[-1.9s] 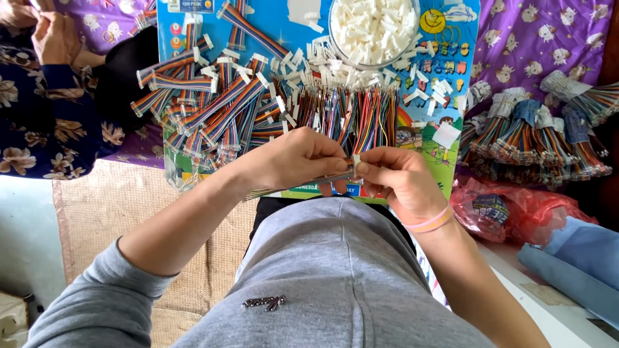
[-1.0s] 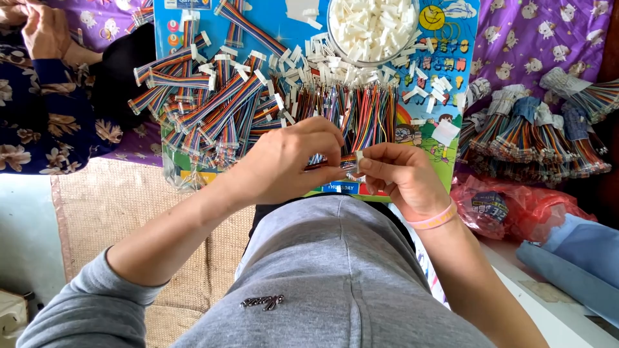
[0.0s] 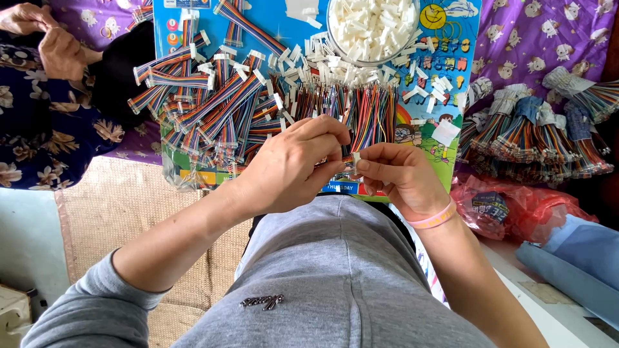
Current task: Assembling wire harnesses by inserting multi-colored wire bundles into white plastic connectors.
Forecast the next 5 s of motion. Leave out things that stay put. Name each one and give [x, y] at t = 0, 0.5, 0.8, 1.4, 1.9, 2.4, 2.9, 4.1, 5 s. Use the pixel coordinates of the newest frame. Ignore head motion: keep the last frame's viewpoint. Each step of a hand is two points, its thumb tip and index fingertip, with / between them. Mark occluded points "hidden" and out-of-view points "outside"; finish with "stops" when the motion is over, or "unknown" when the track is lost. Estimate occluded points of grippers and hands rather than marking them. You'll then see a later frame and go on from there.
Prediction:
multicolored ribbon wire bundle: [345, 162] [342, 164] [345, 165] [343, 165] [338, 169] [338, 168] [331, 158] hidden hidden
multicolored ribbon wire bundle: hidden hidden hidden hidden hidden hidden hidden [394, 138] [376, 112]
left hand: [346, 162]/[329, 166] [336, 167]/[322, 171] [343, 171]/[328, 175] [340, 168]/[327, 171] [329, 175]/[332, 188] [330, 172]/[327, 188] [334, 161]/[324, 172] [330, 135]/[336, 125] [370, 161]/[373, 172]
right hand: [362, 167]/[359, 160] [360, 167]/[357, 160] [360, 168]/[358, 161] [359, 170]/[357, 165] [349, 172]/[349, 164] [346, 173]/[346, 168] [346, 163]/[345, 159] [403, 158]/[402, 161] [381, 163]/[377, 164]

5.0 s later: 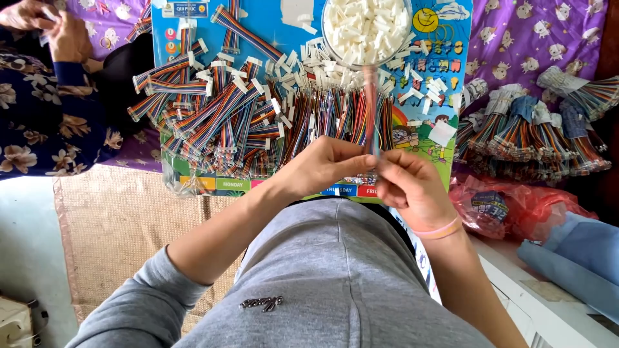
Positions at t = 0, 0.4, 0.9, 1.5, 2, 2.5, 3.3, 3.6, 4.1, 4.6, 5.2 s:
multicolored ribbon wire bundle: [372, 114] [349, 97] [330, 121] [328, 170] [324, 172] [324, 179] [322, 172] [317, 175] [315, 173] [312, 171] [306, 170]
left hand: [368, 162]/[371, 173] [369, 148]/[369, 163] [320, 79]/[335, 87] [365, 148]/[365, 152] [356, 151]/[357, 154] [365, 156]/[362, 163] [358, 149]/[356, 156] [357, 149]/[355, 159] [353, 141]/[354, 154] [348, 140]/[351, 149] [336, 148]/[343, 150]
right hand: [379, 164]/[374, 165] [359, 168]/[361, 172] [353, 176]/[359, 183] [372, 125]/[364, 126] [372, 130]/[364, 136] [362, 122]/[352, 127] [370, 119]/[362, 149] [357, 123]/[350, 143] [369, 126]/[357, 136] [375, 129]/[358, 142] [367, 154]/[361, 118]

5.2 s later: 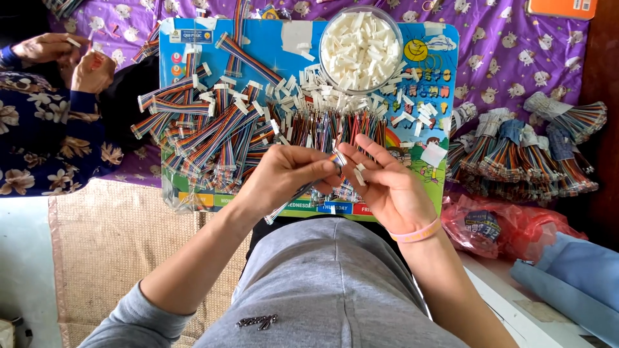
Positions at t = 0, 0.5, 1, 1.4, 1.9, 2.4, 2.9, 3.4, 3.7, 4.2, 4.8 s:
multicolored ribbon wire bundle: [306, 189] [310, 203] [326, 198] [304, 204] [311, 200] [308, 197] [309, 200] [309, 200] [295, 206] [295, 204] [338, 176]
white plastic connector: [359, 175] [350, 179] [354, 190] [358, 189] [359, 186] [358, 186] [356, 186] [348, 190] [353, 193] [352, 185] [352, 178]
left hand: [335, 168]/[341, 170] [345, 192]/[349, 195] [345, 202]/[348, 203] [343, 206]/[345, 205] [342, 198]/[345, 200] [342, 195]/[347, 196] [338, 198]/[344, 199] [339, 201]/[340, 208] [336, 194]/[341, 200] [339, 189]/[344, 205] [342, 183]/[336, 200]
right hand: [364, 174]/[358, 139] [357, 173]/[349, 162] [352, 193]/[348, 181] [367, 194]/[357, 183] [364, 193]/[357, 184] [363, 192]/[358, 187] [360, 193]/[355, 187] [348, 197]/[349, 190] [355, 198]/[352, 194] [353, 192]/[352, 187] [354, 184]/[353, 178]

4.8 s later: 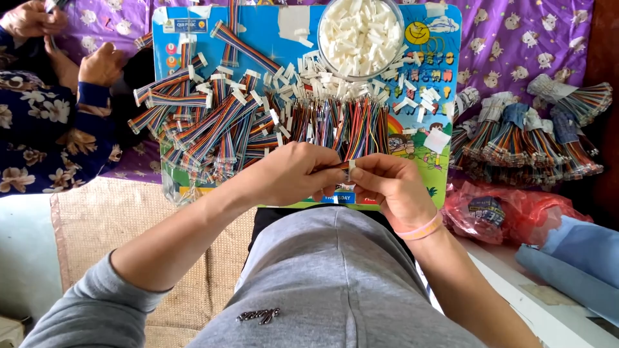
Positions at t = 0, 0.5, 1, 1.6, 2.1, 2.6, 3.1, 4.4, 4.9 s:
multicolored ribbon wire bundle: hidden hidden [384, 146] [389, 151] [386, 151] [417, 137] [360, 152] [337, 122] [340, 128]
left hand: [341, 173]/[335, 191] [336, 170]/[329, 187] [246, 106]/[241, 83] [326, 141]/[331, 135] [336, 157]/[339, 156] [368, 174]/[360, 164] [346, 138]/[364, 162] [350, 167]/[338, 193] [355, 168]/[360, 167]
right hand: [353, 174]/[353, 168] [348, 170]/[348, 164] [380, 177]/[396, 175] [383, 175]/[403, 173] [377, 182]/[387, 184] [433, 184]/[430, 196] [372, 180]/[375, 194] [349, 176]/[346, 180] [345, 182]/[349, 194]

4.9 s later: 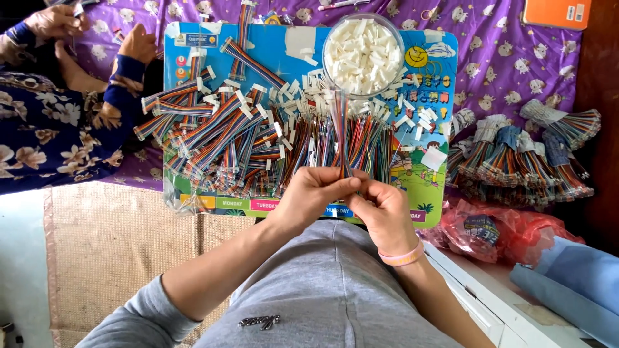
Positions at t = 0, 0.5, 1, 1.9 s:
multicolored ribbon wire bundle: [342, 143] [330, 144] [332, 197] [321, 195]
left hand: [356, 182]/[361, 181] [347, 164]/[353, 170] [354, 154]/[357, 163] [354, 166]/[339, 182]
right hand: [345, 196]/[350, 208] [347, 199]/[352, 207] [372, 175]/[361, 181] [357, 136]/[344, 147]

